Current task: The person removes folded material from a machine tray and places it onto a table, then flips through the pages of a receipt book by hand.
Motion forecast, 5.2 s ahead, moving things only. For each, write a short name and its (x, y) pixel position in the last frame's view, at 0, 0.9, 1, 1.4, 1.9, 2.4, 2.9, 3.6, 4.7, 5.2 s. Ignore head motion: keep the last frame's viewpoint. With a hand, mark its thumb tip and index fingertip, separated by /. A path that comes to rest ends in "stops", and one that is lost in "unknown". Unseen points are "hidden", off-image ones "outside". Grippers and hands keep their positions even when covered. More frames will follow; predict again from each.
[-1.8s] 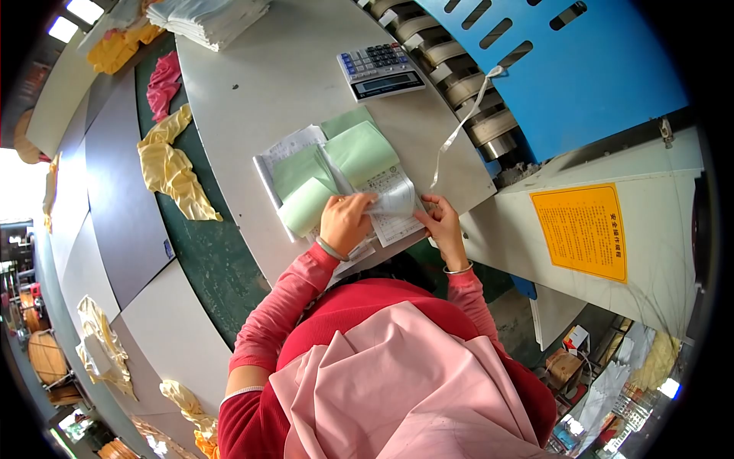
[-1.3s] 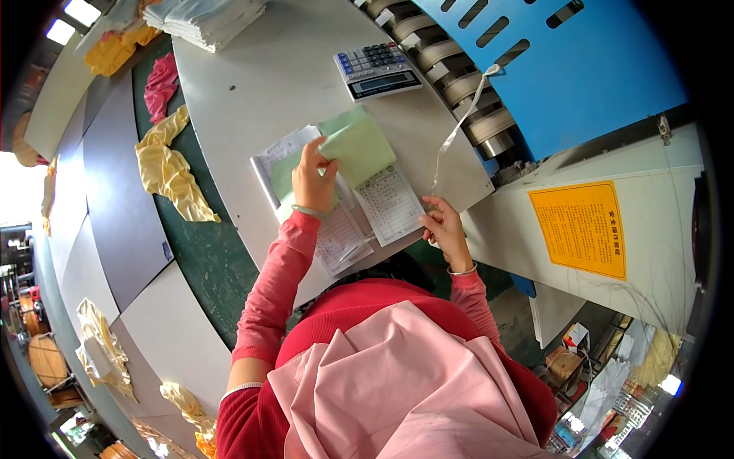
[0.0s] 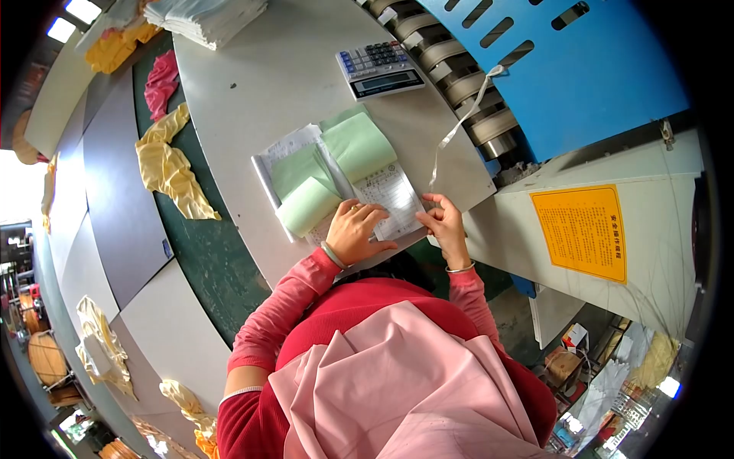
left hand: (394, 244)/(385, 217) (356, 177)/(347, 149) (356, 176)/(347, 147) (351, 172)/(347, 149) (385, 241)/(380, 207) (380, 222)/(375, 210) (336, 167)/(337, 155) (379, 226)/(376, 204) (376, 218)/(377, 200) (373, 220)/(373, 197)
right hand: (416, 215)/(423, 198) (419, 215)/(417, 200) (419, 216)/(416, 201) (421, 217)/(419, 200) (416, 215)/(421, 195) (427, 202)/(421, 196) (421, 213)/(425, 209) stops

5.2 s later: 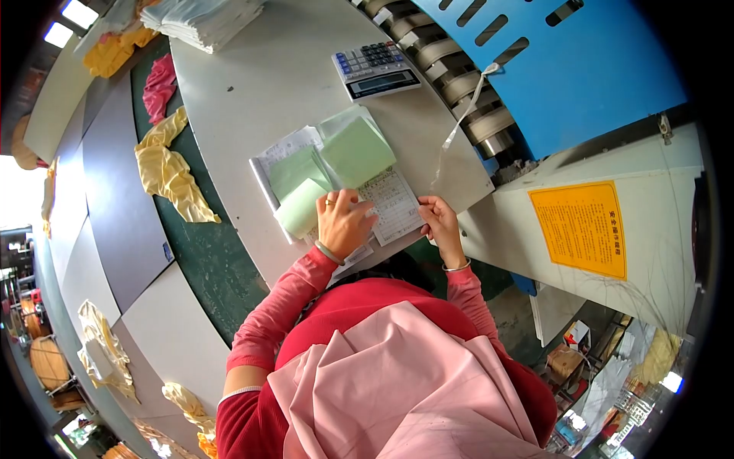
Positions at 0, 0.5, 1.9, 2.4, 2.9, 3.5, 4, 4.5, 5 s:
left hand: (371, 220)/(370, 197) (379, 223)/(375, 204) (376, 214)/(370, 186) (378, 222)/(377, 194) (345, 170)/(338, 168) (384, 237)/(379, 192) (355, 181)/(347, 165) (384, 236)/(379, 197) (371, 209)/(373, 198)

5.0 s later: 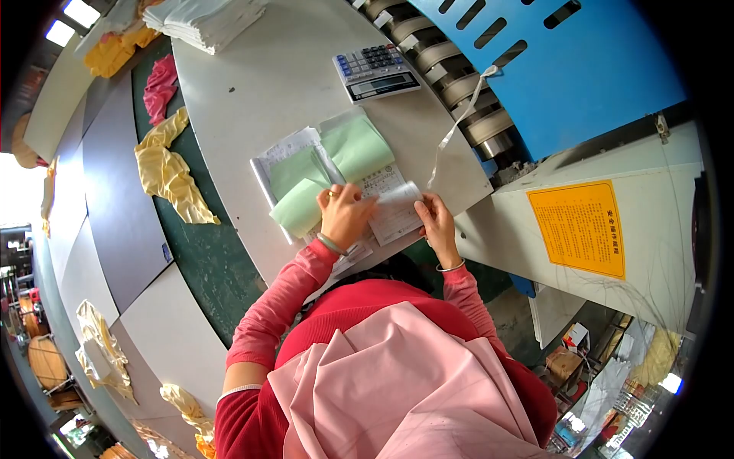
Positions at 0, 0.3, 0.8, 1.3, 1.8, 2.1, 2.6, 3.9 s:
left hand: (370, 209)/(373, 198) (347, 180)/(338, 160) (382, 233)/(381, 200) (344, 176)/(333, 149) (383, 235)/(378, 198) (378, 219)/(376, 198) (370, 211)/(366, 178) (367, 219)/(380, 204)

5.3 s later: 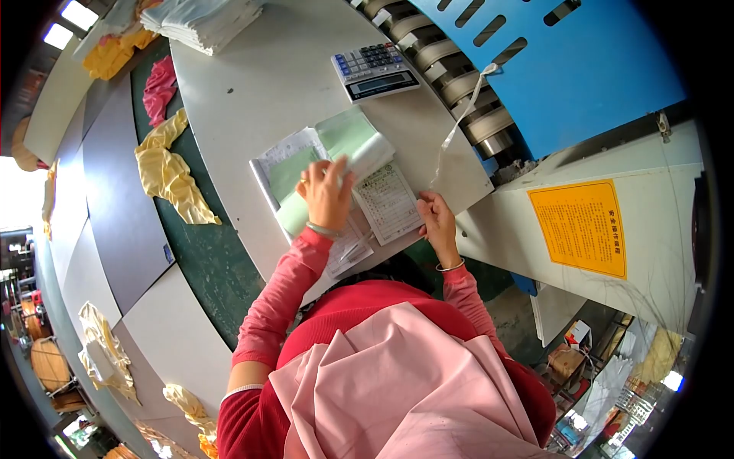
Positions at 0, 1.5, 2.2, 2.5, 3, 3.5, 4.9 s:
left hand: (352, 179)/(344, 158) (367, 203)/(366, 187) (381, 231)/(373, 189) (370, 207)/(369, 187) (379, 227)/(373, 191) (376, 222)/(378, 197) (374, 224)/(372, 203)

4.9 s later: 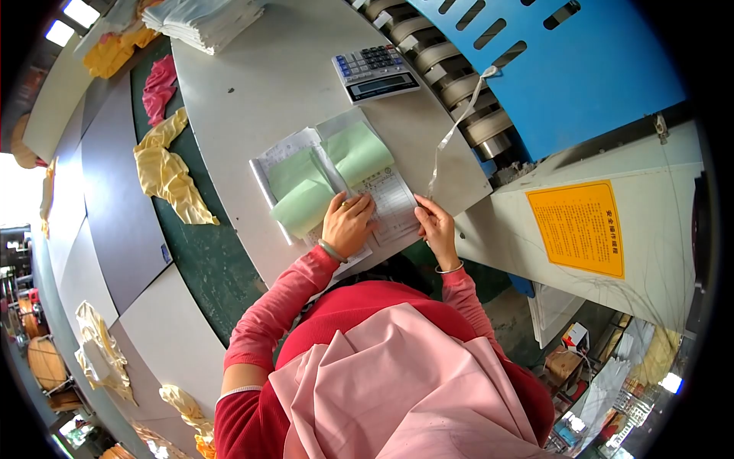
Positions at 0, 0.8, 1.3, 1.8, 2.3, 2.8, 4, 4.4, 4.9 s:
left hand: (374, 224)/(372, 203) (381, 229)/(377, 206) (342, 179)/(336, 158) (380, 232)/(378, 207) (341, 182)/(335, 156) (371, 211)/(368, 198) (365, 185)/(361, 177) (328, 157)/(331, 163) (327, 163)/(315, 145)
right hand: (415, 209)/(415, 199) (413, 209)/(416, 216) (415, 212)/(418, 223) (408, 209)/(419, 222) (414, 210)/(417, 221) (409, 206)/(422, 223) (409, 207)/(421, 223) (414, 208)/(417, 219) (407, 176)/(404, 181)

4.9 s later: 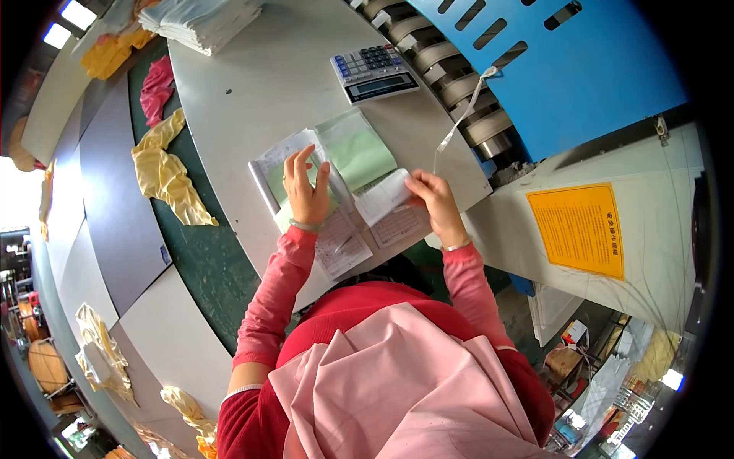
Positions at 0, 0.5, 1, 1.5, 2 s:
left hand: (327, 166)/(314, 148) (360, 214)/(366, 203) (492, 334)/(499, 329) (514, 397)/(517, 393) (549, 385)/(551, 381)
right hand: (408, 178)/(405, 183) (448, 190)/(435, 184) (496, 342)/(490, 337) (513, 417)/(513, 412) (514, 417)/(511, 414)

